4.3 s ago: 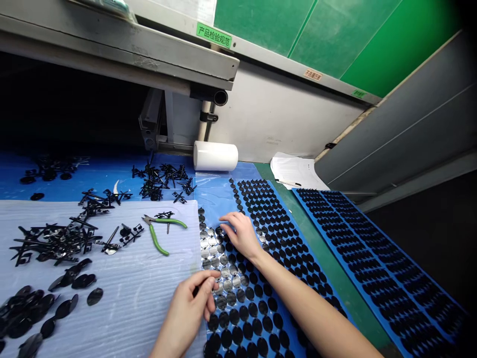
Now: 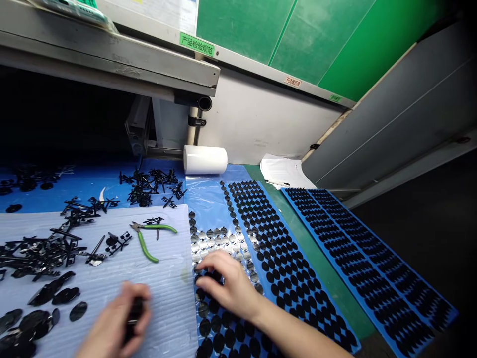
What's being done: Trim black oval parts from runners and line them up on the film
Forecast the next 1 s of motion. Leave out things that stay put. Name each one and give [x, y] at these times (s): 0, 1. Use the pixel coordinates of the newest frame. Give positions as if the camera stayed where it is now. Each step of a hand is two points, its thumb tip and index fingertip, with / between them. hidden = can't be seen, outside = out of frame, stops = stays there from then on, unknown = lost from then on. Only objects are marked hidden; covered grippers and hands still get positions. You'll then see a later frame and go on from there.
left hand: [138, 281]/[152, 297] [193, 277]/[201, 276]
right hand: [202, 278]/[201, 268] [194, 282]/[197, 287]

